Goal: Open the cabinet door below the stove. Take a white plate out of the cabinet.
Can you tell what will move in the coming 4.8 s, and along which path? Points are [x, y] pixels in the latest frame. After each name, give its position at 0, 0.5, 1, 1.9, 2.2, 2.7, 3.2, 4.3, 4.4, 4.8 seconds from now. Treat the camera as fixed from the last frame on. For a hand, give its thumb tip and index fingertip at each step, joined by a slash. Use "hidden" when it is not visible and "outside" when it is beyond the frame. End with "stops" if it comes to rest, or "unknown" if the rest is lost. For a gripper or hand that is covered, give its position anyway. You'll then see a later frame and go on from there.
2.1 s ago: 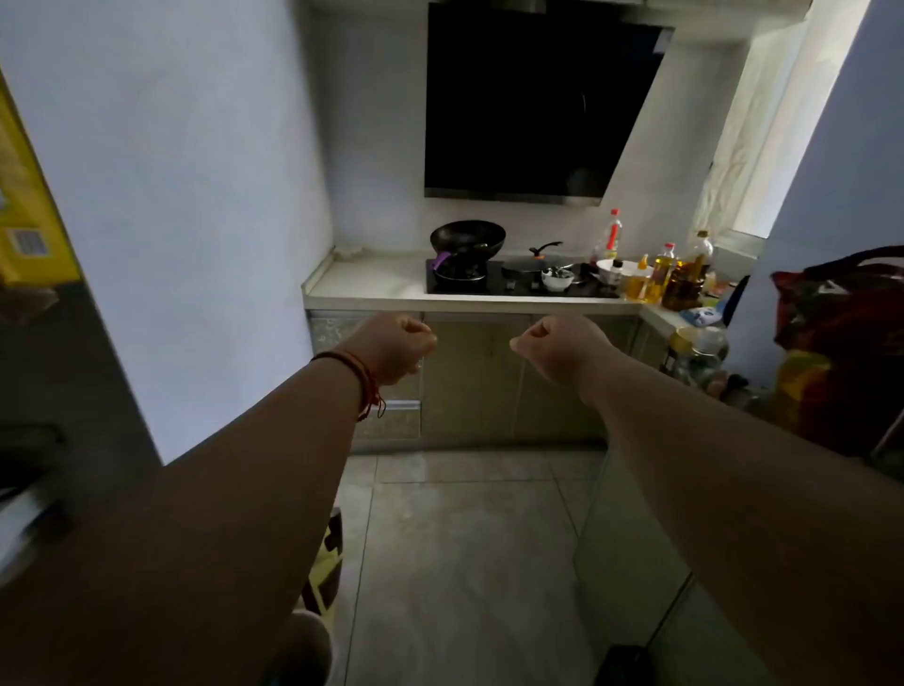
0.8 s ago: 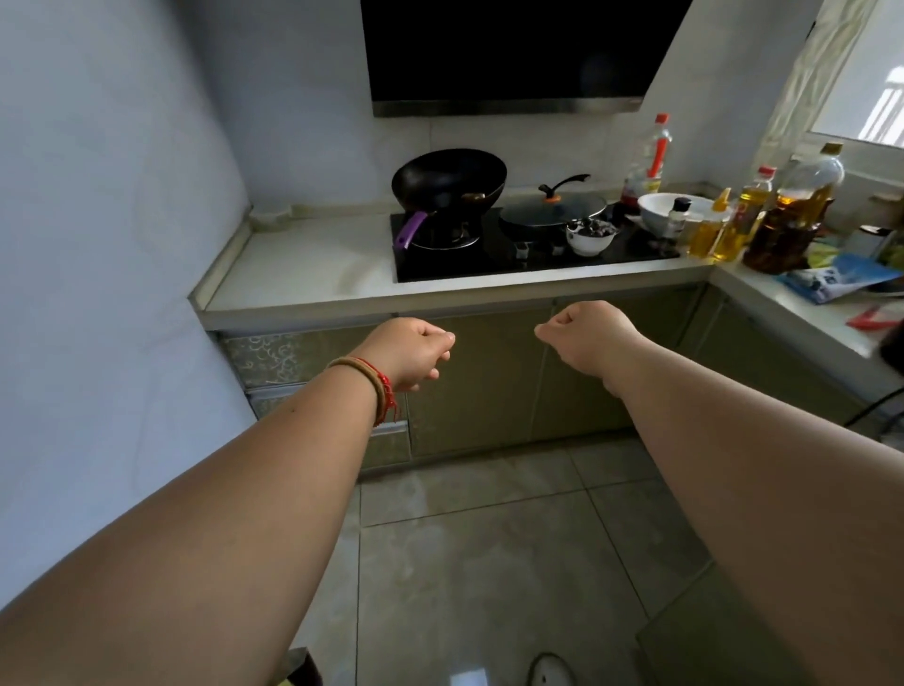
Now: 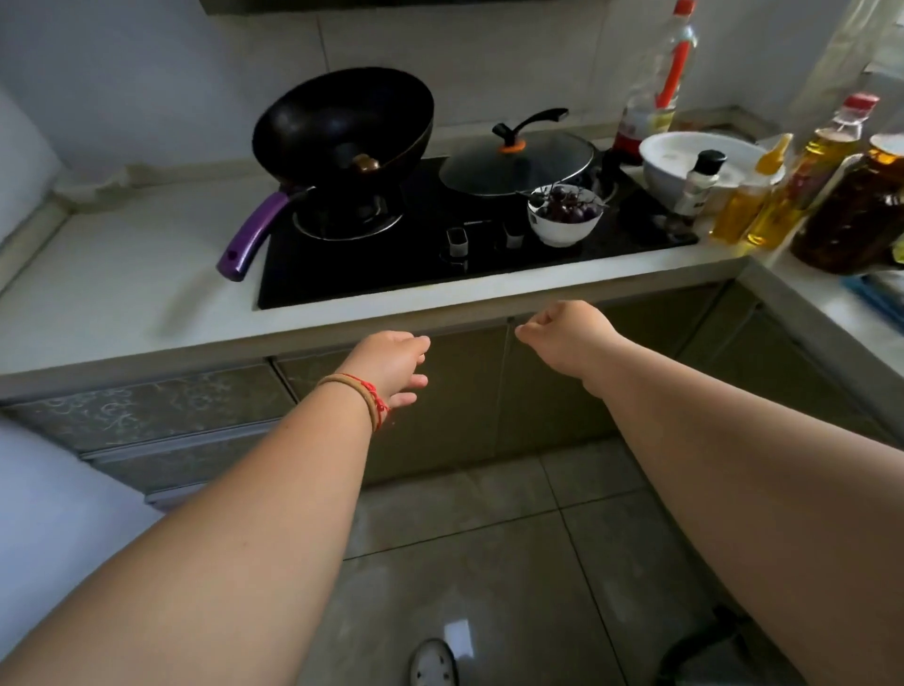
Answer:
olive-green cabinet door: [420, 414] [420, 414] [432, 411] [412, 479] [364, 481] [275, 531] [302, 525] stops
left hand: [426, 337]/[420, 333] [424, 347]/[420, 340] [435, 343]/[433, 332] [415, 415]/[407, 419] [383, 482]/[376, 489] [186, 555]/[183, 552] [288, 455]/[295, 445] [395, 458]/[399, 458] [395, 454]/[399, 455] [387, 458]/[389, 458]
right hand: [519, 325]/[527, 339] [488, 318]/[488, 323] [498, 332]/[503, 329] [441, 448]/[450, 451] [373, 514]/[397, 516] [257, 581]/[271, 588] [369, 475]/[380, 483] [446, 451]/[449, 456] [449, 450]/[451, 450] [447, 446]/[448, 448]

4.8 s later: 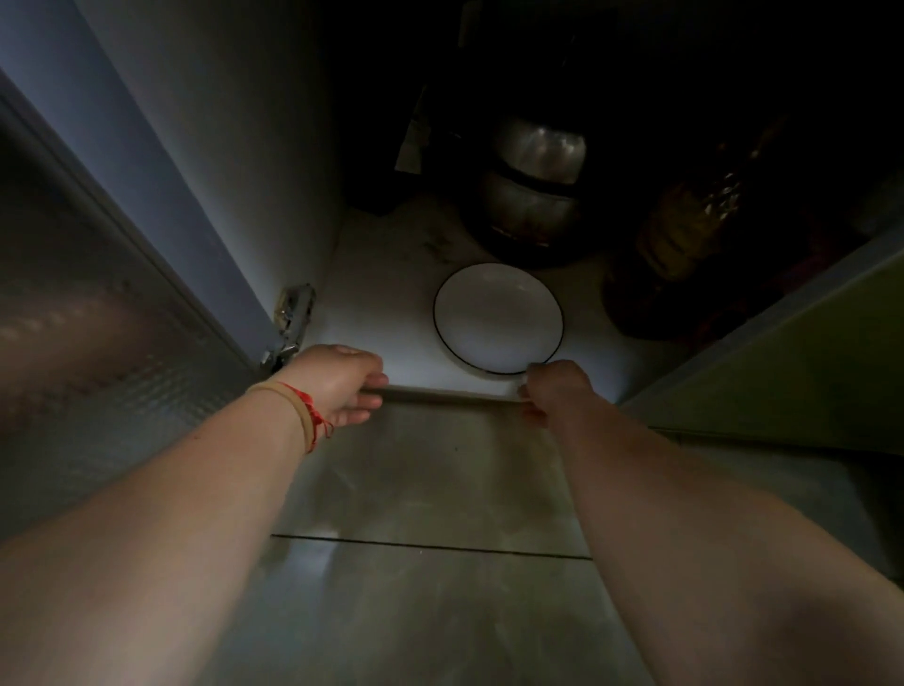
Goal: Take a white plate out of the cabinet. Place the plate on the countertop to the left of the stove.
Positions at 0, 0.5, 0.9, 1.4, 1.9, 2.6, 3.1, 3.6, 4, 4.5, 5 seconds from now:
olive-green cabinet door: [85, 347] [85, 347] [85, 347] [85, 347] [85, 347] [85, 347] [85, 347] [85, 347] [85, 347] [85, 347] [18, 653]
white plate with dark rim: [497, 318] [493, 327] [491, 345] hidden hidden hidden hidden hidden hidden hidden hidden
left hand: [380, 360]/[386, 362] [378, 384]/[385, 385] [417, 357]/[411, 346] unknown
right hand: [527, 375]/[523, 380] [520, 376]/[523, 371] [568, 392]/[561, 365] unknown

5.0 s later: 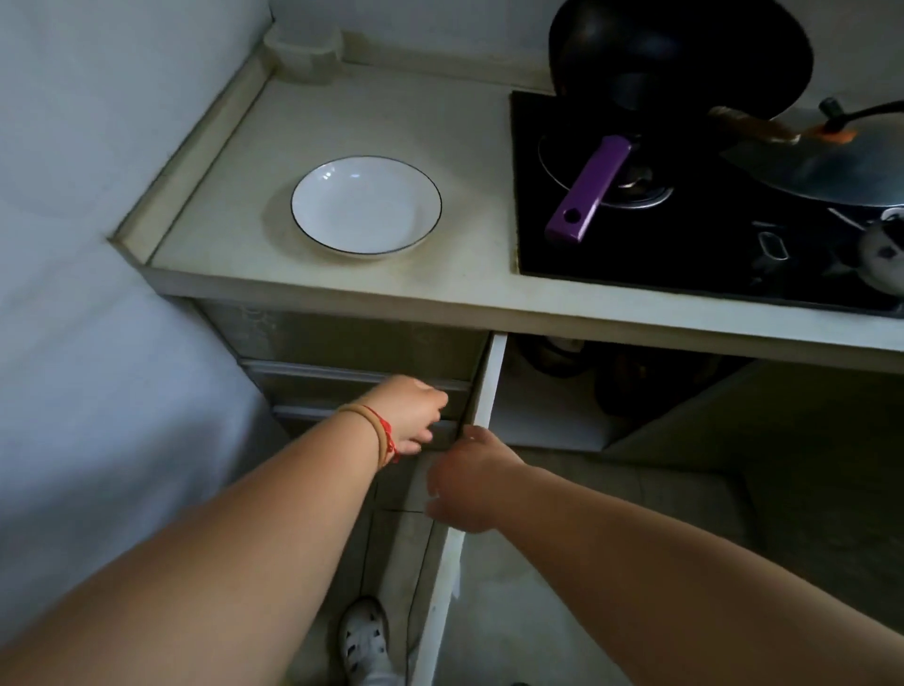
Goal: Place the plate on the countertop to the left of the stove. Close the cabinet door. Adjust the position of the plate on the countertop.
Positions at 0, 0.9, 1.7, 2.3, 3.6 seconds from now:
olive-green cabinet door: [441, 530] [597, 468] [613, 416] [663, 399] [663, 399]
white plate with dark rim: [366, 205] [366, 205] [366, 205] [366, 205] [373, 188]
left hand: [445, 395]/[453, 401] [597, 421]/[574, 418] [557, 358]/[543, 360] [506, 323]/[500, 323] [294, 182]/[310, 186]
right hand: [430, 499]/[443, 486] [693, 482]/[682, 438] [684, 389]/[701, 374] [599, 400]/[589, 396] [444, 207]/[433, 202]

